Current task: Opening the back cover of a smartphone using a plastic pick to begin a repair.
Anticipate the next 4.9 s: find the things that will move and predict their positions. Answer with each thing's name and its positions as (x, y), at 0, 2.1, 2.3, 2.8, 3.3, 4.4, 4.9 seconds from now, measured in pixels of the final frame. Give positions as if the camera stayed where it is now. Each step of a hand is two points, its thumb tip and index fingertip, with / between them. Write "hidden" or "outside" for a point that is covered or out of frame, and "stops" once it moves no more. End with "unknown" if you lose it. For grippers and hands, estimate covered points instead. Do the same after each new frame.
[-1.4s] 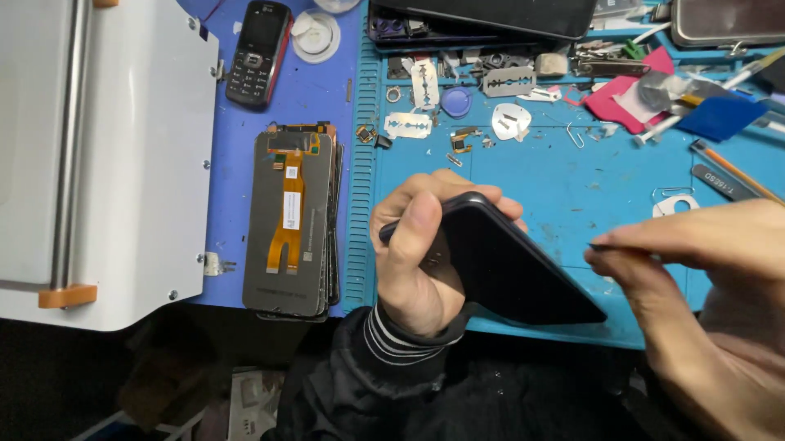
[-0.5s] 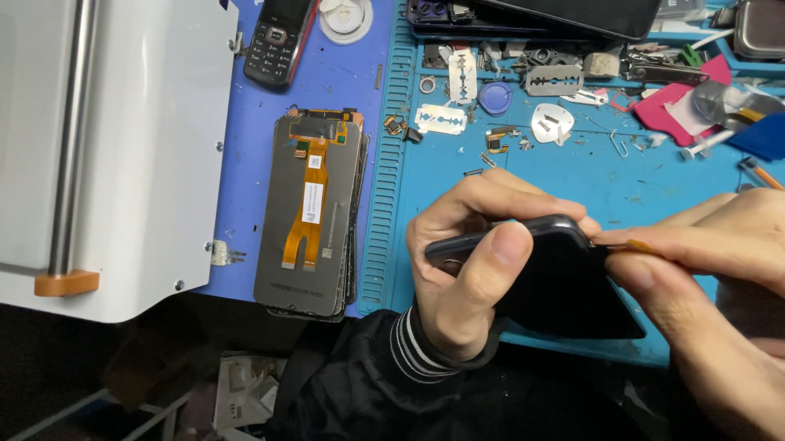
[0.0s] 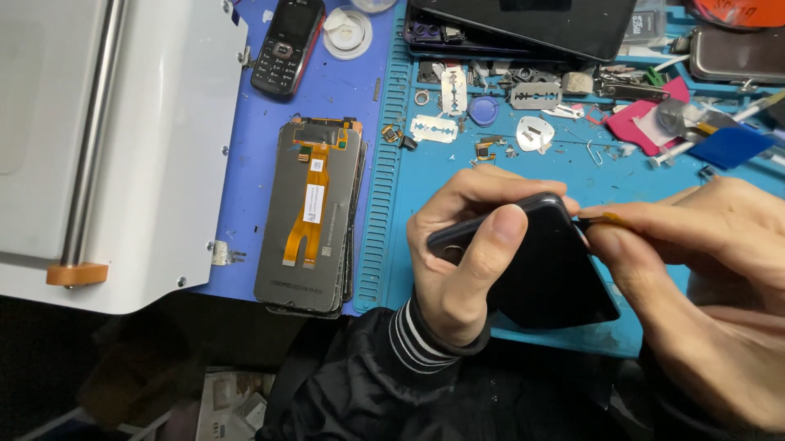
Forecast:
dark navy smartphone: (540, 263) (554, 251) (552, 252) (542, 256) (538, 259) (553, 290) (563, 278)
thin amber plastic pick: (604, 219) (631, 269) (630, 276) (631, 280) (630, 274) (613, 207) (632, 220)
left hand: (517, 212)/(548, 197) (521, 199)/(541, 179) (514, 203)/(536, 182) (510, 195)/(534, 176) (515, 195)/(543, 179) (535, 205)/(565, 188) (547, 206)/(569, 182)
right hand: (605, 228)/(598, 206) (628, 274)/(612, 250) (629, 286)/(612, 258) (624, 292)/(626, 251) (614, 262)/(622, 268) (596, 211)/(600, 227) (603, 214)/(620, 233)

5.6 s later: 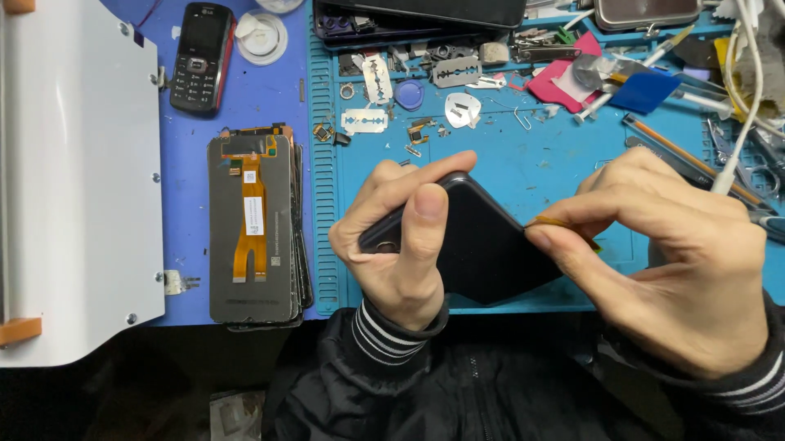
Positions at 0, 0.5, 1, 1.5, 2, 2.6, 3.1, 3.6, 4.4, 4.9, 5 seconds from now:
dark navy smartphone: (471, 241) (471, 235) (466, 235) (468, 242) (477, 258) (482, 254) (476, 240) (477, 240) (467, 236) (470, 240) (473, 241)
thin amber plastic pick: (554, 223) (577, 247) (570, 246) (556, 219) (540, 199) (532, 160) (543, 175) (557, 201) (577, 258) (568, 242) (564, 235)
left hand: (433, 190)/(458, 159) (424, 179)/(448, 150) (417, 171)/(448, 158) (428, 179)/(462, 178) (428, 182)/(468, 153) (452, 178)/(484, 158) (451, 169)/(480, 140) (456, 176)/(484, 143) (433, 177)/(464, 202) (437, 179)/(475, 185) (442, 182)/(478, 163)
right hand: (528, 223)/(546, 224) (562, 252)/(567, 251) (558, 244)/(568, 251) (534, 212)/(548, 231) (519, 204)/(524, 217) (503, 158)/(518, 169) (512, 168)/(537, 188) (528, 195)/(552, 215) (561, 261)/(572, 262) (546, 233)/(560, 251) (541, 225)/(557, 243)

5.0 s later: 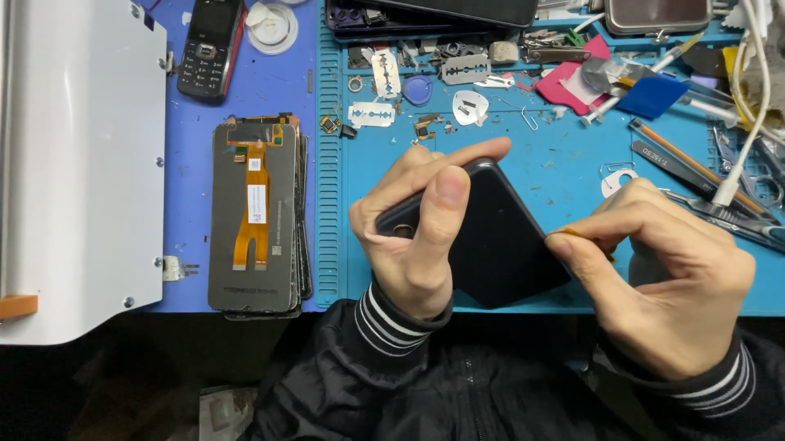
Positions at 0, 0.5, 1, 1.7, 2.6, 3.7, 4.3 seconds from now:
dark navy smartphone: (485, 234) (488, 241) (480, 245) (476, 230) (490, 254) (488, 248) (497, 249)
thin amber plastic pick: (574, 233) (571, 208) (555, 216) (582, 260) (562, 213) (583, 259) (572, 223)
left hand: (456, 171)/(491, 156) (456, 173)/(500, 147) (444, 178)/(479, 193) (432, 171)/(463, 155) (448, 180)/(500, 153) (431, 172)/(477, 146) (457, 168)/(504, 152)
right hand: (551, 222)/(566, 241) (542, 192)/(561, 216) (532, 210)/(547, 231) (571, 263)/(582, 264) (546, 212)/(553, 229) (572, 265)/(580, 271) (555, 222)/(564, 237)

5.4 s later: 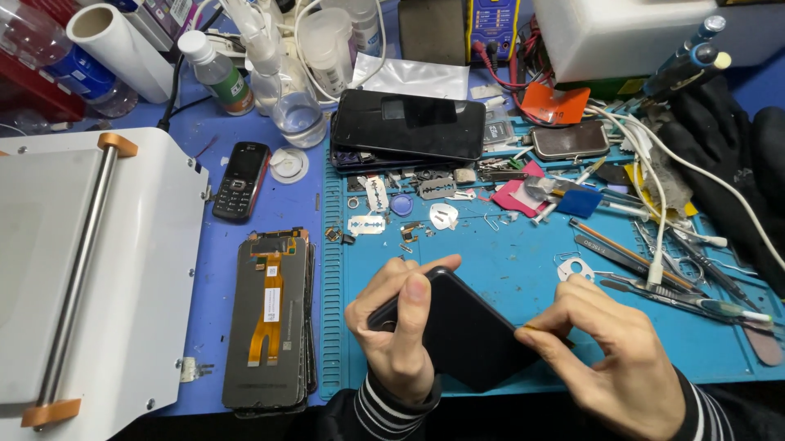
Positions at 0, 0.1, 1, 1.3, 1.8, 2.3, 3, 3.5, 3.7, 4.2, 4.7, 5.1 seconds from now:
thin amber plastic pick: (531, 327) (538, 332) (527, 323) (512, 303) (494, 275) (494, 280) (528, 327) (547, 358) (545, 353) (538, 340) (539, 337) (521, 310)
left hand: (419, 277)/(451, 292) (418, 274)/(453, 271) (416, 275)/(452, 276) (422, 280)/(455, 297) (431, 279)/(466, 259) (435, 280)/(468, 283) (423, 281)/(455, 302) (421, 280)/(440, 324) (413, 280)/(432, 322) (420, 276)/(427, 327) (411, 273)/(426, 320) (426, 272)/(442, 320)
right hand: (523, 333)/(535, 344) (528, 336)/(539, 346) (519, 324)/(526, 333) (494, 297)/(509, 316) (470, 266)/(488, 283) (470, 281)/(494, 296) (517, 332)/(533, 345) (538, 365)/(550, 371) (535, 358)/(550, 369) (528, 344)/(543, 354) (528, 338)/(546, 346) (501, 307)/(522, 320)

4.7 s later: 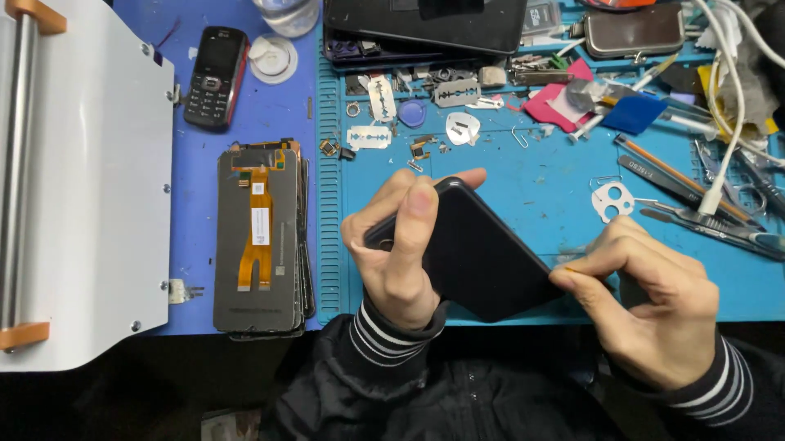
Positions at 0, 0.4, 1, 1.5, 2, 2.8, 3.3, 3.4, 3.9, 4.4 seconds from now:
dark navy smartphone: (470, 251) (483, 255) (490, 266) (494, 269) (484, 266) (481, 254) (483, 259) (483, 260) (491, 253) (488, 255)
thin amber plastic pick: (568, 268) (557, 239) (533, 202) (535, 213) (563, 261) (564, 262) (541, 226) (542, 227) (571, 258) (569, 272)
left hand: (428, 188)/(441, 246) (447, 188)/(461, 247) (456, 188)/(450, 250) (454, 196)/(448, 256) (444, 192)/(440, 255) (442, 181)/(466, 235) (447, 187)/(448, 251) (447, 188)/(441, 249) (438, 188)/(473, 228) (443, 189)/(485, 192)
right hand: (556, 269)/(575, 279) (531, 234)/(555, 250) (513, 201)/(533, 220) (510, 218)/(548, 239) (548, 269)/(568, 285) (551, 266)/(568, 273) (522, 229)/(548, 248) (523, 229)/(544, 245) (548, 265)/(569, 276) (558, 277)/(573, 283)

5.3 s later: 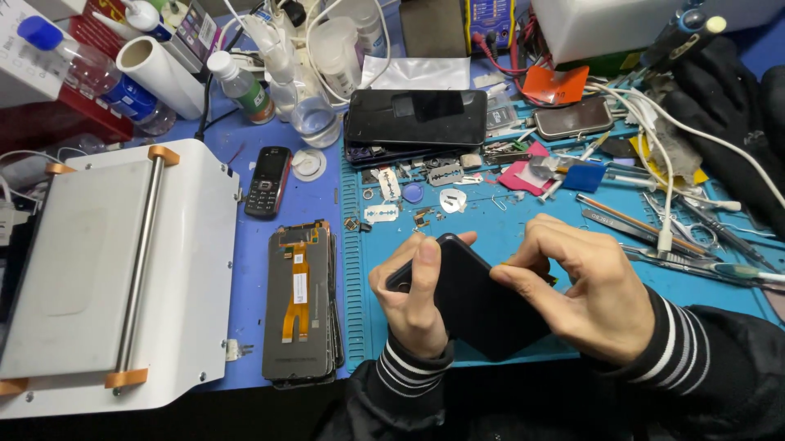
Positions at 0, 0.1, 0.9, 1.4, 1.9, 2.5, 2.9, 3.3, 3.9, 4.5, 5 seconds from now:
dark navy smartphone: (471, 298) (472, 299) (471, 301) (468, 299) (467, 294) (466, 290) (474, 292) (467, 297) (456, 294) (464, 284) (462, 280)
thin amber plastic pick: (513, 266) (514, 268) (540, 299) (513, 267) (532, 291) (551, 313) (520, 270) (517, 268) (540, 303) (596, 281) (528, 227)
left hand: (430, 240)/(470, 260) (431, 241)/(465, 271) (428, 243)/(469, 243) (431, 243)/(447, 293) (431, 239)/(470, 263) (420, 243)/(443, 291) (434, 244)/(460, 286) (429, 242)/(441, 294) (418, 237)/(452, 272) (403, 233)/(438, 272) (397, 231)/(433, 263)
right hand: (498, 272)/(519, 282) (500, 274)/(524, 287) (530, 304)/(541, 311) (496, 271)/(516, 285) (516, 299)/(542, 308) (542, 318)/(557, 324) (505, 270)/(524, 281) (494, 271)/(524, 285) (529, 311)/(550, 322) (581, 285)/(600, 301) (504, 263)/(525, 218)

